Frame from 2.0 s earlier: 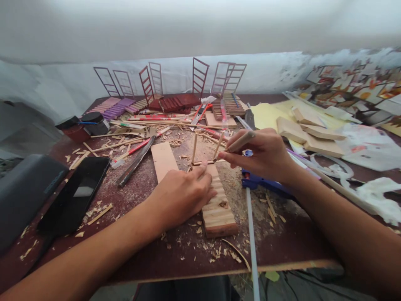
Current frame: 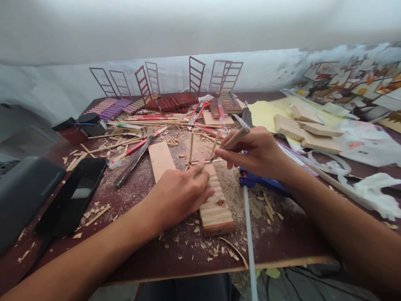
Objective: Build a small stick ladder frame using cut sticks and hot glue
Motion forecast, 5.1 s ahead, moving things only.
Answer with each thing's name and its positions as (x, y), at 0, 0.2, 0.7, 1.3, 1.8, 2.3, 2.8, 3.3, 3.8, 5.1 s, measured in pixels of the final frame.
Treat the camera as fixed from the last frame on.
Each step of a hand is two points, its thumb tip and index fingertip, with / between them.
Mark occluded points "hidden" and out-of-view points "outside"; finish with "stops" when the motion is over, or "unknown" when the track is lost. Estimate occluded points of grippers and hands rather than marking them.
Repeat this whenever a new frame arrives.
wooden-handled carving knife: (234, 140) (235, 140) (233, 142) (231, 143) (241, 140) (235, 145) (234, 147) (236, 149) (234, 150) (201, 156)
thin wooden stick: (199, 163) (200, 163) (203, 163) (204, 163) (206, 163) (207, 163) (207, 163) (211, 163) hidden (165, 177)
left hand: (212, 188)/(206, 178) (211, 189)/(205, 181) (211, 189)/(207, 179) (213, 189)/(206, 181) (204, 175)/(204, 172) (204, 177)/(203, 176) (202, 178)/(201, 178) (199, 171)/(203, 168) (199, 167)/(204, 167) (151, 183)/(160, 182)
right hand: (217, 155)/(224, 159) (217, 156)/(223, 160) (218, 154)/(227, 166) (216, 156)/(226, 166) (222, 150)/(232, 161) (218, 154)/(226, 163) (217, 154)/(224, 164) (220, 156)/(232, 165) (218, 163)/(231, 169) (177, 170)/(183, 174)

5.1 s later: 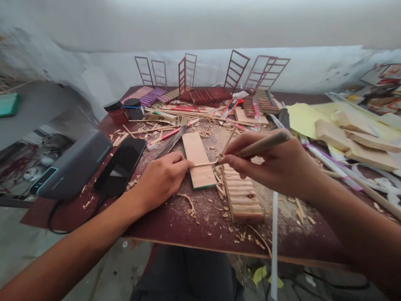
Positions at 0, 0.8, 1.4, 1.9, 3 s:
wooden-handled carving knife: (252, 149) (237, 160) (239, 160) (236, 163) hidden
thin wooden stick: (202, 165) (200, 170) (201, 170) (200, 170) (190, 172)
left hand: (186, 169)/(193, 170) (189, 172)/(187, 180) (190, 173)/(193, 178) (191, 174)/(197, 178) (214, 148)/(214, 153)
right hand: (225, 158)/(229, 163) (214, 164)/(218, 170) (214, 164)/(218, 169) (211, 167)/(216, 171) (193, 162)/(213, 170)

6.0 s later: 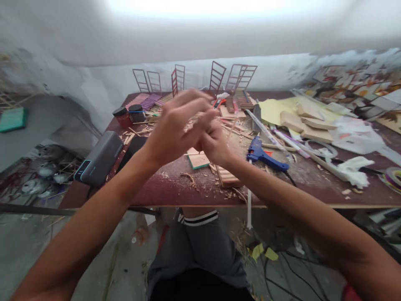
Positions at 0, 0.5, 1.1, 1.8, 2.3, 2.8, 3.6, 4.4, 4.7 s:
wooden-handled carving knife: hidden (245, 138) (255, 118) (245, 132) stops
thin wooden stick: (192, 155) (213, 154) (217, 155) (226, 144) (223, 150) (222, 149) (228, 156) (221, 147) (224, 146)
left hand: (217, 121)/(212, 130) (210, 159)/(209, 162) (215, 160)/(217, 159) (225, 148)/(224, 149) (222, 151)/(220, 156) (224, 152)/(220, 154) (227, 158)/(222, 163) (223, 149)/(215, 156) (225, 147)/(220, 152)

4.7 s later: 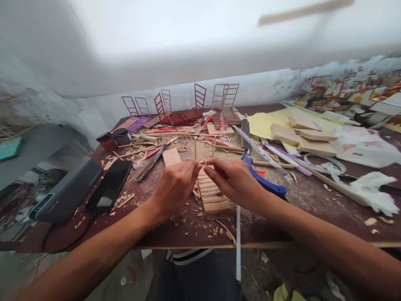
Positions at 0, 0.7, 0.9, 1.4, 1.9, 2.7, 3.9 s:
wooden-handled carving knife: (229, 149) (229, 149) (229, 149) (220, 146) (253, 86) (163, 149) (177, 154)
thin wooden stick: (203, 166) (190, 164) (191, 162) (172, 175) (170, 181) (172, 182) (179, 180)
left hand: (201, 167)/(197, 173) (191, 163)/(189, 167) (189, 166)/(191, 169) (171, 178)/(175, 180) (168, 181)/(175, 183) (167, 183)/(172, 189) (166, 181)/(179, 183)
right hand: (204, 169)/(204, 173) (237, 140)/(245, 151) (253, 135)/(258, 142) (223, 145)/(225, 146) (259, 86)/(261, 89) (163, 124)/(174, 153) (173, 124)/(183, 149)

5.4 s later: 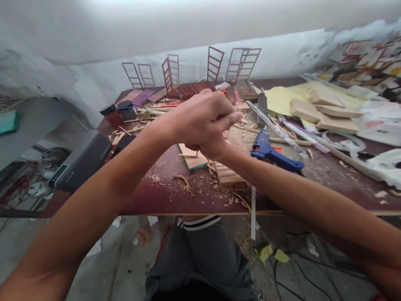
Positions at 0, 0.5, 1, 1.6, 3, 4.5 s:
wooden-handled carving knife: hidden hidden (208, 132) (214, 131) (200, 140) hidden
left hand: (240, 115)/(221, 131) (236, 121)/(221, 138) (211, 112)/(216, 112) (189, 156)/(188, 160) (183, 159)/(189, 164) (235, 90)/(224, 116)

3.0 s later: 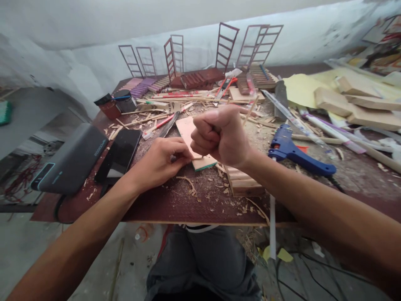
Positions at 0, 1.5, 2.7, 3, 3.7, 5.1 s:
wooden-handled carving knife: (212, 137) hidden (222, 128) (219, 128) (213, 129) (229, 130)
thin wooden stick: (197, 159) (197, 150) (201, 158) (202, 158) (200, 155) (202, 158)
left hand: (188, 158)/(194, 164) (265, 66)/(245, 105) (197, 159)/(199, 166) (196, 159)/(197, 166) (195, 160)/(202, 164) (196, 159)/(199, 165)

